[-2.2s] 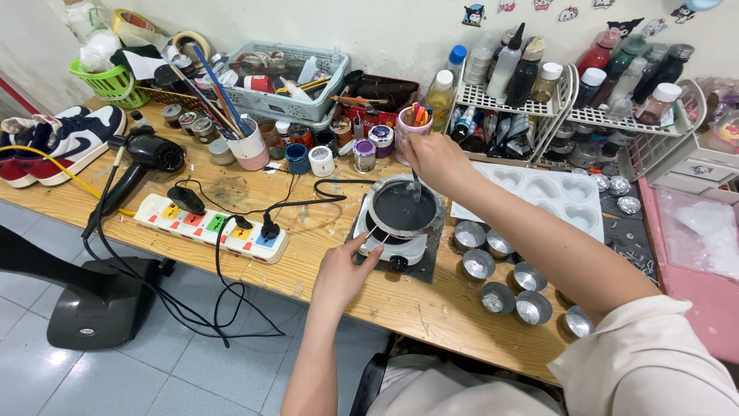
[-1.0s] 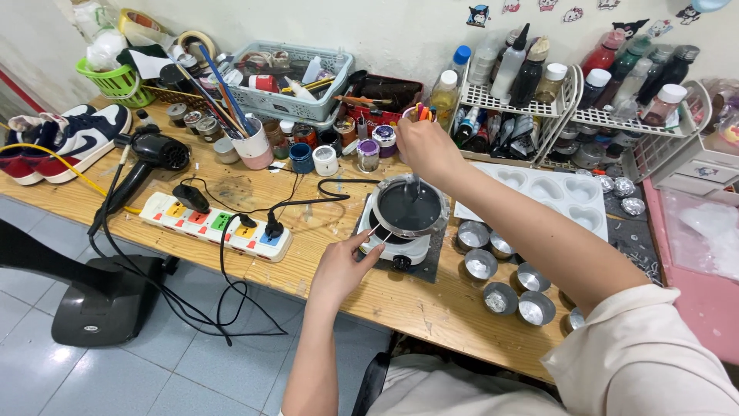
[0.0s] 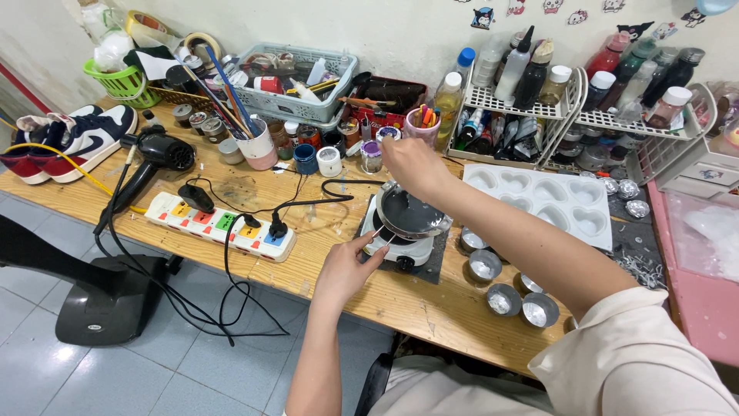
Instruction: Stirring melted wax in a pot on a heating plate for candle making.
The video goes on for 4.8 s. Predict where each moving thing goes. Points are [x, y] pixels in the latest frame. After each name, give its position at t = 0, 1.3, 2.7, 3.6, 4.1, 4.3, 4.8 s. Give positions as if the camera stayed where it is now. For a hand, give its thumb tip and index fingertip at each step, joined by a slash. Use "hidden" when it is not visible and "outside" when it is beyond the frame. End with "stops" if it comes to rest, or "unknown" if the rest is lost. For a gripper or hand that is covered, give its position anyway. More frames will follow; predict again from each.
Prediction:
metal spoon: [408, 196] [423, 179] [456, 177] [465, 175] [461, 187] [469, 184] [445, 198]
left hand: [386, 250]/[376, 232] [385, 248]/[373, 231] [368, 229]/[362, 208] [386, 246]/[371, 231] [389, 247]/[372, 234] [392, 252]/[376, 239] [417, 275]/[401, 250]
right hand: [383, 154]/[392, 153] [450, 180]/[445, 174] [501, 163]/[491, 167] [503, 175]/[498, 175] [507, 190]/[498, 190] [510, 189]/[506, 187] [459, 186]/[464, 187]

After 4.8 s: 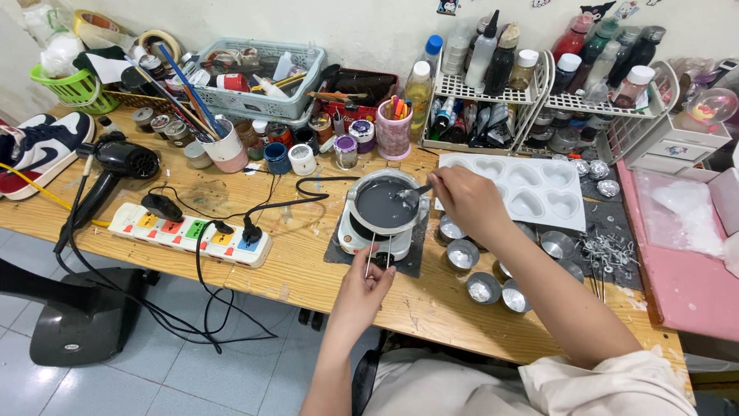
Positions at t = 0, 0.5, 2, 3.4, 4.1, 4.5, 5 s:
metal spoon: [418, 192] [394, 181] [395, 174] [398, 184] [409, 197] stops
left hand: [394, 272]/[378, 247] [403, 275]/[388, 249] [432, 242]/[446, 249] [368, 255]/[384, 261] [364, 257]/[374, 258] [380, 274]/[371, 257] [379, 273]/[370, 253]
right hand: [431, 180]/[436, 180] [399, 159]/[400, 165] [390, 130]/[399, 135] [413, 162]/[410, 170] [417, 164]/[417, 177] [413, 168]/[413, 181] [422, 166]/[423, 174]

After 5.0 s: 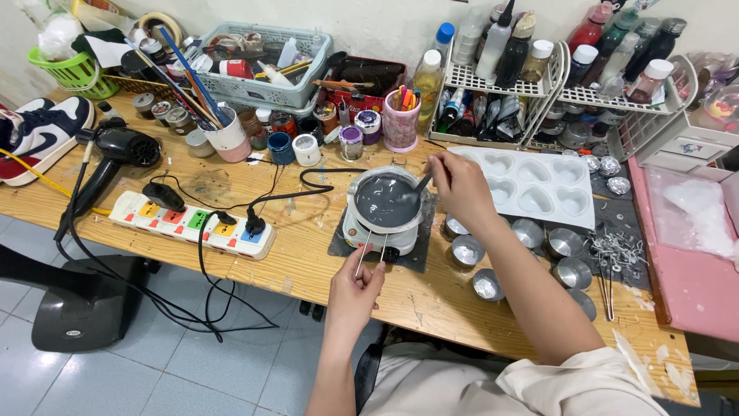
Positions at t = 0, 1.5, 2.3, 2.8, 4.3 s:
right hand: [431, 160]/[431, 167] [425, 171]/[418, 182] [439, 167]/[434, 168] [428, 169]/[418, 180] [436, 181]/[427, 193]

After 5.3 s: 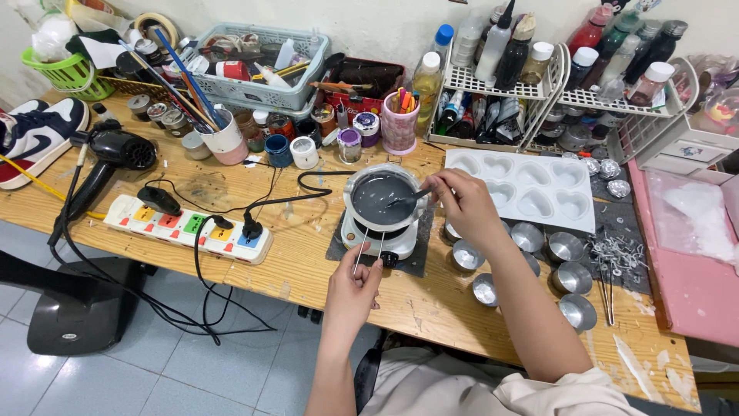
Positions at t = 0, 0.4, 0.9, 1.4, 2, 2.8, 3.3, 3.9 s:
metal spoon: [411, 199] [417, 191] [412, 197] [400, 181] [369, 185] [394, 196] [381, 175] [408, 173]
left hand: [381, 264]/[372, 246] [394, 270]/[373, 245] [429, 265]/[438, 260] [415, 267]/[426, 269] [387, 271]/[400, 272] [373, 260]/[357, 241] [356, 235]/[346, 211] [353, 234]/[344, 210]
right hand: [433, 181]/[427, 187] [431, 175]/[434, 175] [417, 151]/[416, 149] [386, 125]/[397, 131] [356, 158]/[359, 157] [393, 188]/[393, 183] [392, 151]/[389, 158] [418, 149]/[416, 154]

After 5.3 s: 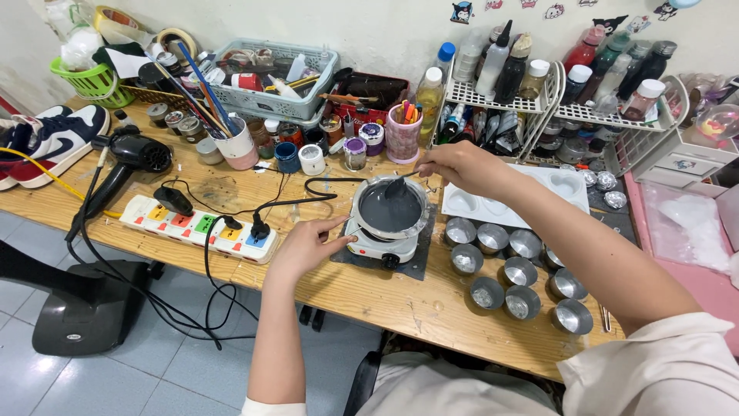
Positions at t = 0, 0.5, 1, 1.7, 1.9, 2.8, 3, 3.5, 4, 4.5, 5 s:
metal spoon: [403, 180] [415, 191] [408, 188] [419, 204] [419, 208] [415, 218] [408, 215] [420, 193] [406, 186] [389, 184] [372, 197]
left hand: [353, 243]/[346, 217] [355, 244]/[348, 220] [359, 246]/[351, 221] [360, 248]/[351, 225] [360, 250]/[353, 228] [372, 255]/[358, 234] stops
right hand: [428, 171]/[421, 167] [437, 185]/[433, 178] [427, 182]/[425, 174] [434, 203]/[431, 195] [435, 205]/[435, 196] [425, 208]/[437, 208] [422, 200]/[432, 204] [428, 165]/[437, 174] [402, 142]/[410, 143] [378, 146]/[388, 146] [365, 173]/[369, 174]

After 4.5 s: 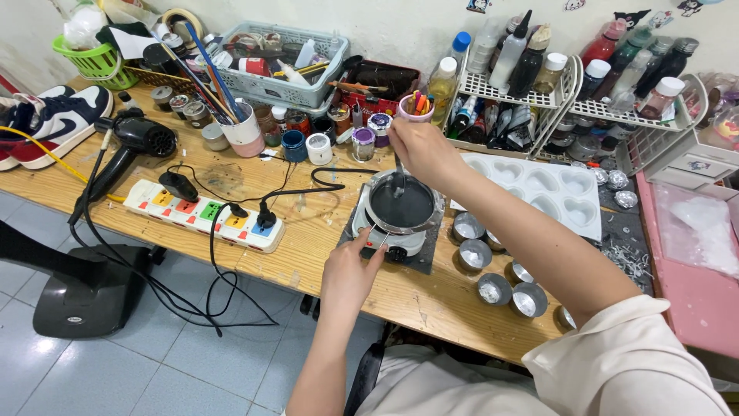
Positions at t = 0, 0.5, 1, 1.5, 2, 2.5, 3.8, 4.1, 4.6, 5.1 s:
metal spoon: [398, 174] [381, 187] [407, 174] [385, 177] [384, 196] [414, 178] [405, 187] [390, 190] [380, 195] [407, 185]
right hand: [388, 134]/[399, 135] [375, 162]/[379, 163] [396, 139]/[406, 141] [376, 145]/[382, 147] [384, 177]/[382, 173] [410, 141]/[421, 146] [388, 151]/[402, 154] [379, 150]/[390, 152] [374, 172]/[386, 170] [404, 169]/[417, 169]

